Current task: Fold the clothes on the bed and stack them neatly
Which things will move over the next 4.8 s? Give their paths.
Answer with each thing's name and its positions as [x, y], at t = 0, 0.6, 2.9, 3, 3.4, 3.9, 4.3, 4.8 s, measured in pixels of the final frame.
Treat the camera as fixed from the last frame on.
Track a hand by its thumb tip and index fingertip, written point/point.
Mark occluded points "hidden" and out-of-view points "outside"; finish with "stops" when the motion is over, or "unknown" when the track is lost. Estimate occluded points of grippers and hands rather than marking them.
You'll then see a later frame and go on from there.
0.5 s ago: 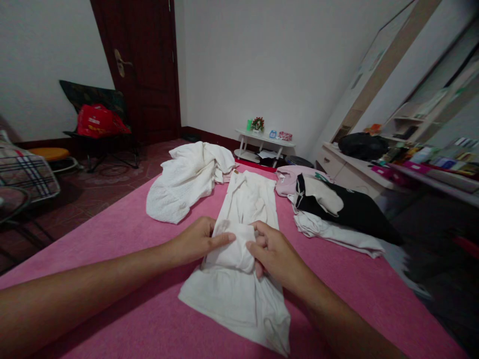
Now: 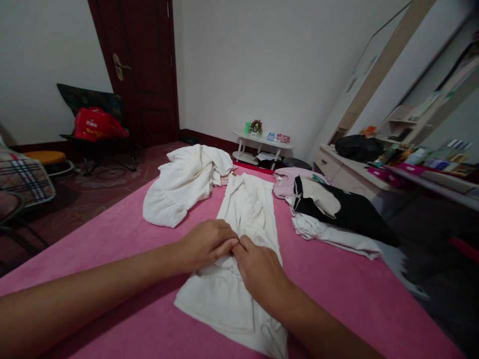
white garment with brown buttons: [241, 249] [241, 247] [250, 219] [249, 219] [250, 216] [250, 214] [249, 214] [261, 185]
right hand: [241, 256]/[232, 251] [272, 243]/[256, 228] [263, 202]/[257, 199] [259, 201]/[255, 198] [271, 198]/[273, 190] [273, 201]/[274, 194] [274, 198]/[277, 191] [280, 175]/[285, 165]

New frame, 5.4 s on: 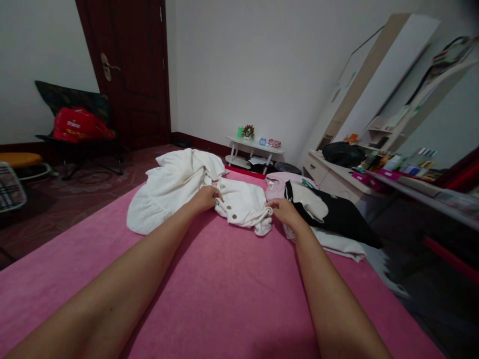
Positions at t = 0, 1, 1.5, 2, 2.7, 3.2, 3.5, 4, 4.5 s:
white garment with brown buttons: [244, 204] [245, 212] stops
left hand: [214, 202]/[221, 201] [228, 197]/[222, 200] [225, 203]/[217, 207] [227, 206]/[216, 209] [233, 196]/[227, 195] [236, 189]/[231, 191] [235, 188]/[233, 190] [236, 192]/[231, 193] [231, 188]/[230, 194]
right hand: [270, 211]/[266, 211] [268, 217]/[268, 209] [264, 210]/[270, 204] [266, 218]/[271, 216] [272, 211]/[272, 210] [237, 229]/[237, 196] [246, 205]/[242, 205] [248, 205]/[246, 209] [248, 213]/[243, 207]

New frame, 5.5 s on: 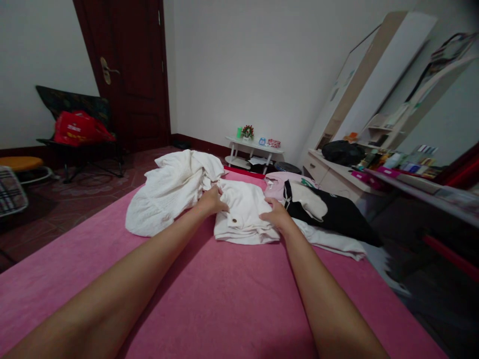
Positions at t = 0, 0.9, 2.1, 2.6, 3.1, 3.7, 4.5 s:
white garment with brown buttons: [244, 212] [246, 205] [334, 202] [327, 205] [330, 210] [334, 213] [334, 213]
right hand: [260, 215]/[264, 199] [241, 215]/[253, 203] [356, 200]/[352, 195] [346, 212]/[333, 200] [319, 198]/[323, 193] [245, 212]/[244, 205] [244, 217]/[241, 209]

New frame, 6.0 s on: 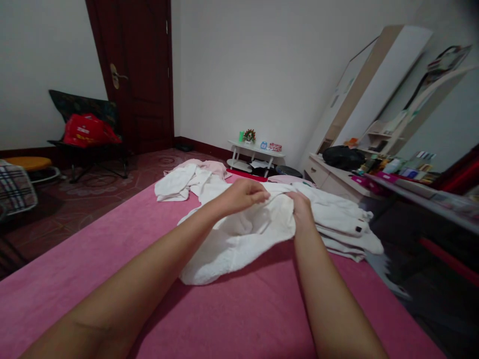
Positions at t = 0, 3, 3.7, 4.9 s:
white crinkled short-sleeve shirt: [236, 231] [264, 199] [286, 196] [300, 195]
left hand: [267, 197]/[266, 203] [248, 179]/[247, 179] [245, 186]/[239, 192] [250, 191]/[248, 192]
right hand: [291, 188]/[294, 187] [320, 173]/[320, 172] [355, 170]/[359, 174] [369, 177]/[372, 183]

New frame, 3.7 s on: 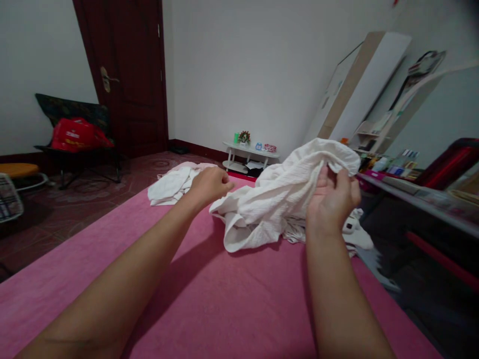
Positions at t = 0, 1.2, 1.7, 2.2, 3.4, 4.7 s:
white crinkled short-sleeve shirt: [275, 197] [290, 195] [240, 182] [227, 219] [220, 213] [212, 271]
left hand: [237, 189]/[231, 194] [243, 192]/[241, 194] unknown
right hand: [339, 170]/[343, 174] [353, 176]/[357, 182] [419, 154]/[425, 159] [272, 172]/[275, 169] [279, 245]/[272, 237] unknown

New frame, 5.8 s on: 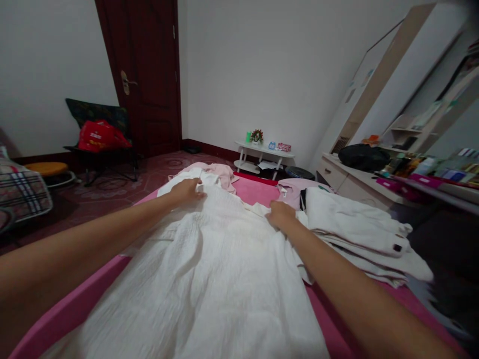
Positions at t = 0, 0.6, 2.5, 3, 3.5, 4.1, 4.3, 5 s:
white crinkled short-sleeve shirt: [223, 269] [237, 263] [230, 282] [224, 289] [218, 296] [226, 276] [227, 282] [217, 293]
left hand: [204, 196]/[201, 186] [221, 185]/[217, 172] [115, 330]/[140, 333] unknown
right hand: [270, 213]/[270, 208] [260, 200]/[269, 190] outside unknown

